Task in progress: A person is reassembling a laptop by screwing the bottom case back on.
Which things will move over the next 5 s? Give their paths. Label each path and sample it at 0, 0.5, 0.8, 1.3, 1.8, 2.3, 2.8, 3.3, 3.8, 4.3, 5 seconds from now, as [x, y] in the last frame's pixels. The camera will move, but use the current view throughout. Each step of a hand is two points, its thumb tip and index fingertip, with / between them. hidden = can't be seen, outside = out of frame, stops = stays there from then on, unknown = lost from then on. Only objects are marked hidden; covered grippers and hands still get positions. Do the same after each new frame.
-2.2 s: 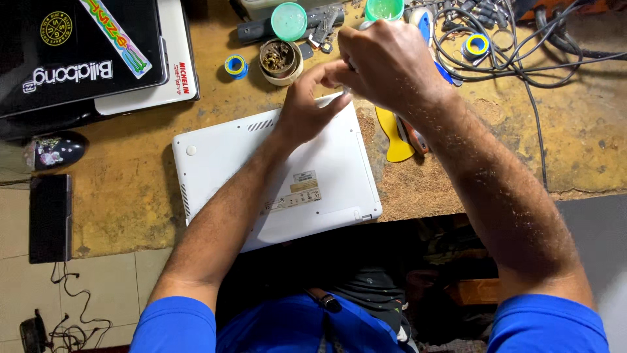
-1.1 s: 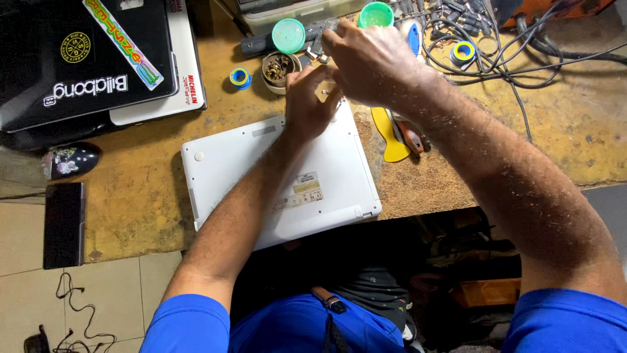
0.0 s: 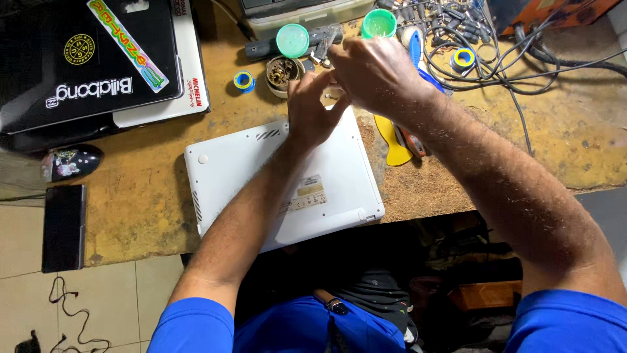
white ASUS laptop: [285, 177] [285, 177] [285, 177] [284, 182] [283, 183] [282, 182] [280, 182] [282, 183] [283, 183] [279, 182] [254, 190]
silver and black screwdriver: hidden hidden [342, 89] [347, 90] [348, 91] [450, 27] [445, 116] [442, 123] stops
blue-handled paintbrush: [415, 49] [415, 49] [415, 49] [415, 49] [415, 49] [415, 49] [415, 49] [415, 49] [424, 43] [217, 200] [247, 282]
left hand: [361, 99]/[343, 80] [357, 102]/[342, 76] [342, 100]/[326, 88] [201, 154]/[198, 158] [193, 171]/[192, 177] [191, 170]/[188, 177] [197, 169]/[193, 174] [197, 168]/[192, 174] [187, 166]/[186, 175] [163, 166]/[175, 166] [150, 178]/[154, 158]
right hand: [330, 72]/[342, 63] [331, 73]/[341, 65] [347, 87]/[322, 61] [341, 75]/[343, 68] [342, 78]/[342, 69] [418, 51]/[434, 14] [434, 120]/[445, 99] [439, 89]/[440, 79] [412, 50]/[419, 32] [228, 193]/[209, 192] [239, 297]/[228, 291]

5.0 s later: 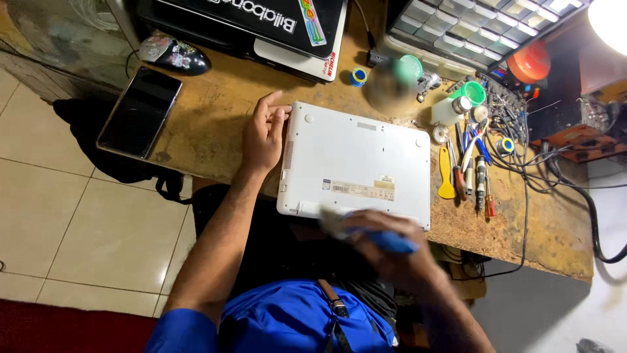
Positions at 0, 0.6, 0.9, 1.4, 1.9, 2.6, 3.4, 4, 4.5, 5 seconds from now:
white ASUS laptop: [357, 165] [361, 170] [369, 170] [400, 151] [338, 168] [328, 162] stops
blue-handled paintbrush: [364, 232] [449, 237] [467, 262] [514, 260] [616, 272] [423, 181] [337, 101] [337, 195] [488, 207] [483, 175]
left hand: [281, 111]/[281, 96] [288, 196]/[277, 179] [324, 179]/[302, 186] [320, 203]/[326, 168] [206, 117]/[226, 101] [271, 133]/[258, 98] [233, 115]/[246, 96] [228, 113]/[242, 94] [234, 114]/[246, 97] [245, 114]/[243, 98]
right hand: [347, 244]/[337, 235] [425, 224]/[432, 217] [446, 221]/[438, 215] [481, 217]/[463, 207] [523, 216]/[486, 170] [394, 164]/[399, 171] [300, 103]/[296, 84] [330, 183]/[322, 177] [472, 203]/[474, 182] [486, 164]/[475, 169]

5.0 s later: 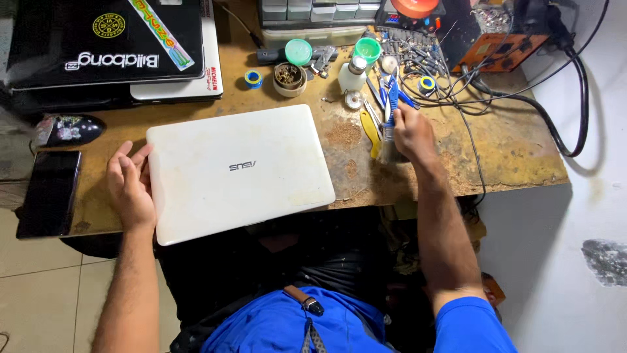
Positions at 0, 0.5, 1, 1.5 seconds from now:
white ASUS laptop: [241, 171] [241, 169] [240, 167] [222, 161]
blue-handled paintbrush: [391, 120] [374, 106] [368, 114] [368, 114]
left hand: [120, 156]/[128, 142] [126, 158]/[125, 145] [197, 216]/[145, 191] [185, 233]/[115, 189]
right hand: [395, 108]/[391, 116] [365, 111]/[369, 101] [317, 151]/[320, 156] [303, 153]/[318, 151]

